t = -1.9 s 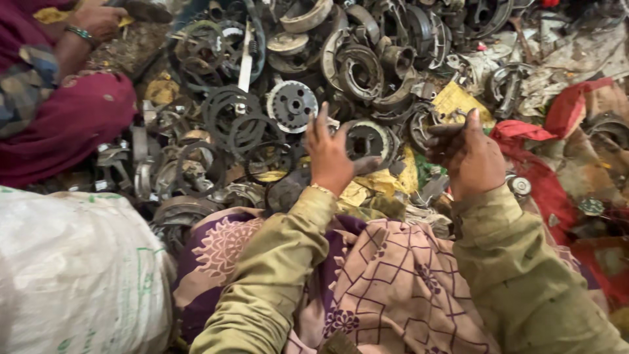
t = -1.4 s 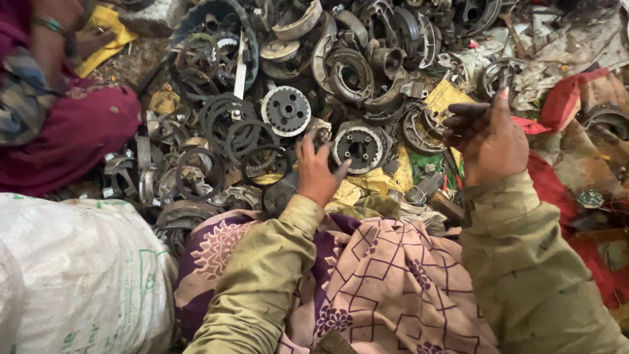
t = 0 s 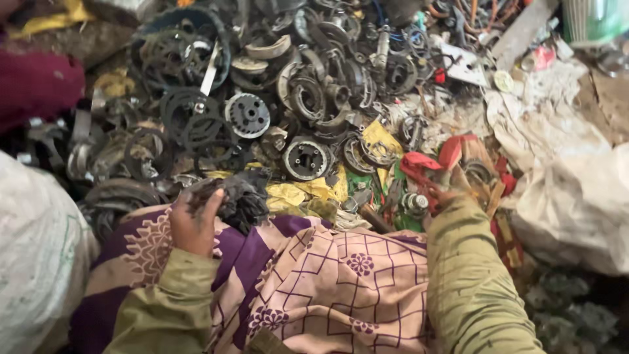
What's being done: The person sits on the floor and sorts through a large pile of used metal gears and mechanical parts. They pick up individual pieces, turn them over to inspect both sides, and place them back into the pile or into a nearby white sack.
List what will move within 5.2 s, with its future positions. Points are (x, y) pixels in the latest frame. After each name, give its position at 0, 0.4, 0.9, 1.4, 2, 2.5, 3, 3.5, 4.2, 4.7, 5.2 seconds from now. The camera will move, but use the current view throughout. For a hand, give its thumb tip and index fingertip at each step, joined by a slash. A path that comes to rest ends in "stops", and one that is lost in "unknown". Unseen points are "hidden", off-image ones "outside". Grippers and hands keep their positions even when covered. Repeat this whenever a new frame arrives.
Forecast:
dark greasy rag: (241, 200) (239, 202) (236, 195) (230, 193) stops
small round metal housing: (416, 204) (416, 204) (416, 204) (416, 204) (405, 191) (406, 188) (428, 187) (345, 154) (330, 160) (324, 160) (331, 158)
left hand: (218, 194)/(213, 186) (226, 201)/(221, 188) (235, 201)/(234, 192) (239, 200)/(240, 198) (237, 201)/(239, 198) (241, 203)/(242, 200) (243, 203)/(244, 199) (247, 202)/(247, 199) stops
right hand: (445, 151)/(460, 139) (421, 159)/(430, 151) (414, 156)/(426, 148) (412, 153)/(425, 146) (421, 149)/(434, 143) (405, 162)/(416, 158) (429, 155)/(440, 154) (357, 156)/(361, 150) (338, 169)/(342, 163) (336, 170)/(338, 167) (343, 166)/(344, 162)

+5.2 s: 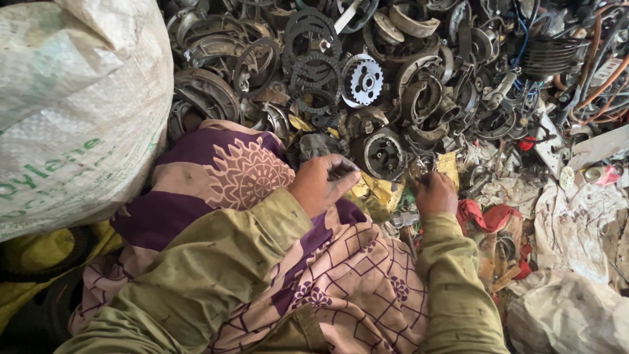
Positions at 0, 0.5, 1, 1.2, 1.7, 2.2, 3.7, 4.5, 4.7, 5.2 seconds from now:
round toothed clutch plate with four posts: (383, 154) (383, 154) (383, 154) (383, 154) (383, 154) (383, 154) (425, 180) (401, 203) (399, 199) (404, 199)
small round metal housing: (420, 170) (406, 174) (416, 173) (430, 178) (472, 250) (446, 240) stops
left hand: (358, 176)/(352, 173) (358, 177)/(352, 174) (357, 179)/(352, 176) (358, 180)/(352, 177) (353, 180)/(349, 177) (353, 185)/(349, 182) (361, 190)/(359, 177) (383, 198)/(382, 189) (376, 191)/(376, 182) (385, 192)/(382, 178)
right hand: (420, 183)/(424, 180) (396, 188)/(400, 184) (411, 182)/(416, 180) (437, 188)/(443, 184) (483, 248)/(488, 245) (448, 225)/(460, 223) (448, 193)/(438, 177) (434, 203)/(418, 196) (435, 208)/(425, 199) (430, 215)/(424, 198)

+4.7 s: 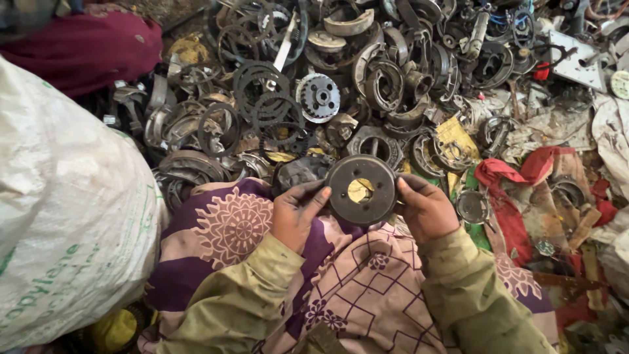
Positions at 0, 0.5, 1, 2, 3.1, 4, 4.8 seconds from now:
round toothed clutch plate with four posts: (361, 190) (357, 190) (331, 206) (324, 202) (318, 203) (306, 201) (297, 194)
left hand: (327, 193)/(329, 184) (328, 192)/(333, 178) (295, 175)/(340, 179) (295, 181)/(343, 184) (282, 190)/(329, 172) (258, 189)/(323, 169) (257, 187)/(303, 157)
right hand: (406, 183)/(395, 177) (390, 194)/(380, 181) (413, 184)/(408, 173) (329, 246)/(332, 229) (324, 247)/(327, 231) (355, 221)/(349, 197) (318, 269)/(310, 236)

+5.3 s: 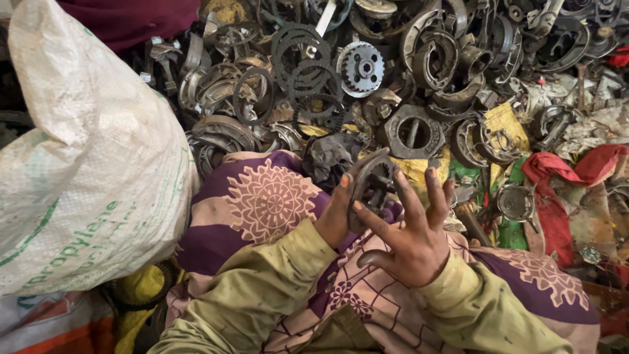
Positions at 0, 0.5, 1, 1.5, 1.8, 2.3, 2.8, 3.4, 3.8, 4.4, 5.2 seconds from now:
round toothed clutch plate with four posts: (370, 189) (377, 196) (363, 188) (336, 171) (361, 184) (379, 203) (334, 171) (378, 196) (377, 204) (376, 198) (385, 202)
left hand: (340, 172)/(382, 153) (356, 180)/(396, 160) (322, 162)/(379, 150) (287, 153)/(340, 131) (322, 171)/(369, 153) (340, 175)/(393, 162) (281, 153)/(337, 137) (346, 164)/(395, 164) (345, 171)/(397, 170) (338, 165)/(388, 168) (336, 162)/(392, 177)
right hand: (354, 258)/(357, 210) (384, 229)/(385, 183) (393, 210)/(394, 172) (361, 256)/(356, 204) (358, 271)/(347, 210) (408, 214)/(395, 170) (357, 242)/(358, 192) (362, 250)/(362, 197) (393, 223)/(383, 176) (392, 208)/(400, 189) (406, 205)/(418, 198)

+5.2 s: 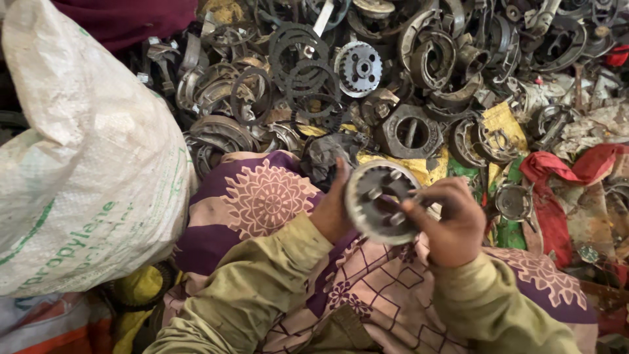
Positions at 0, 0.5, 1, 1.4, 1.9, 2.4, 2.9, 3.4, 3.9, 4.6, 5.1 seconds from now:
round toothed clutch plate with four posts: (384, 202) (485, 155) (444, 167) (455, 168) (405, 173) (405, 165) (409, 177) (404, 175) (406, 175) (385, 182) (382, 181)
left hand: (336, 161)/(391, 177) (376, 185)/(388, 191) (382, 189)/(391, 193) (385, 189)/(394, 195) (372, 176)/(385, 176) (373, 179)/(383, 177) (378, 184)/(386, 178) (366, 178)/(379, 176) (365, 177)/(380, 174) (367, 180)/(362, 163) (370, 184)/(369, 167)
right hand: (405, 205)/(418, 197) (510, 159)/(503, 161) (476, 177)/(463, 165) (489, 176)/(475, 165) (411, 196)/(418, 182) (452, 168)/(450, 156) (451, 173)/(438, 170) (448, 176)/(436, 170) (448, 176)/(434, 172) (420, 194)/(413, 185) (412, 199)/(404, 189)

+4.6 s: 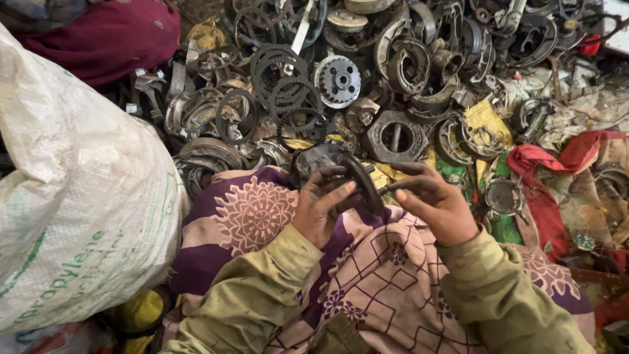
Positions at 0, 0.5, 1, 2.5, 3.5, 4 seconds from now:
round toothed clutch plate with four posts: (365, 187) (362, 186) (350, 192) (372, 188) (346, 201) (385, 177)
left hand: (347, 187)/(342, 171) (350, 191)/(348, 174) (327, 174)/(336, 170) (326, 168)/(358, 171) (308, 161)/(350, 156) (358, 186)/(365, 170)
right hand: (399, 195)/(392, 187) (392, 201)/(385, 192) (415, 183)/(410, 169) (399, 187)/(396, 179) (363, 237)/(378, 172) (426, 171)/(414, 170)

